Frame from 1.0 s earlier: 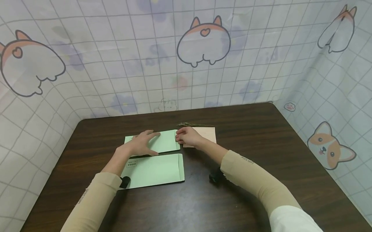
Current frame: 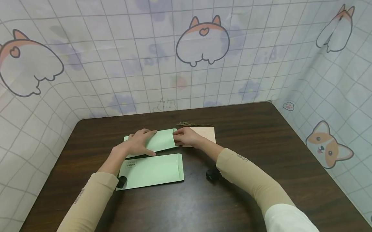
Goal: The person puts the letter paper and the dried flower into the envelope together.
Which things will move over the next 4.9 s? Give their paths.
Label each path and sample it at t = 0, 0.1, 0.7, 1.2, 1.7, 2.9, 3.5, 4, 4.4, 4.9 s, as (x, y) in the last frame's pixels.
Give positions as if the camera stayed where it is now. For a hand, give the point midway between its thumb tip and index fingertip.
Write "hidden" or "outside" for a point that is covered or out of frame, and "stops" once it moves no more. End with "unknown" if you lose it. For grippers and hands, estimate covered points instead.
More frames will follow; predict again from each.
right hand: (173, 135) (173, 135) (175, 135) (191, 135) (200, 132) (211, 128) (211, 131) (210, 128) stops

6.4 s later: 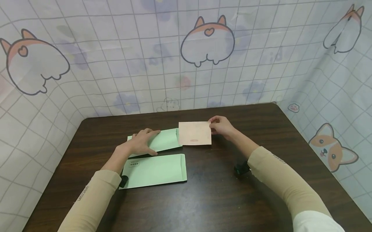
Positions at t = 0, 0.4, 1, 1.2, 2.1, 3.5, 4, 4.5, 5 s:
peach letter paper: (195, 133) (193, 136) (191, 136) (190, 136) (188, 136) (184, 136) (183, 136) (182, 137) (180, 137)
right hand: (208, 124) (206, 127) (203, 126) (202, 127) (201, 128) (191, 129) (188, 130) (185, 130) (182, 131)

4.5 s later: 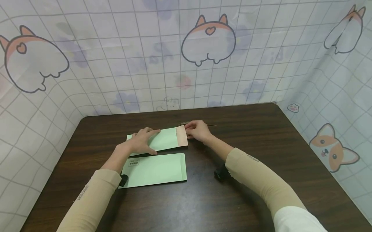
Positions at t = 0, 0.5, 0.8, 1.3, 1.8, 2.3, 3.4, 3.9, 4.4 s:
right hand: (185, 129) (182, 130) (181, 131) (181, 131) (179, 131) (178, 131) (182, 132) (196, 131) (207, 126)

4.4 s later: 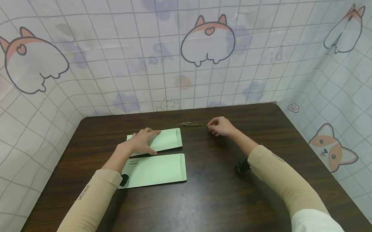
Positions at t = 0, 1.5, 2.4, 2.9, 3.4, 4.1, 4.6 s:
right hand: (207, 126) (212, 125) (214, 124) (214, 124) (214, 124) (211, 127) (210, 129)

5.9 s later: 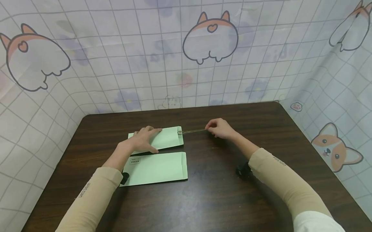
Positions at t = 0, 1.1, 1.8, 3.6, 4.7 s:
right hand: (206, 128) (196, 131) (190, 132) (180, 133) (186, 133)

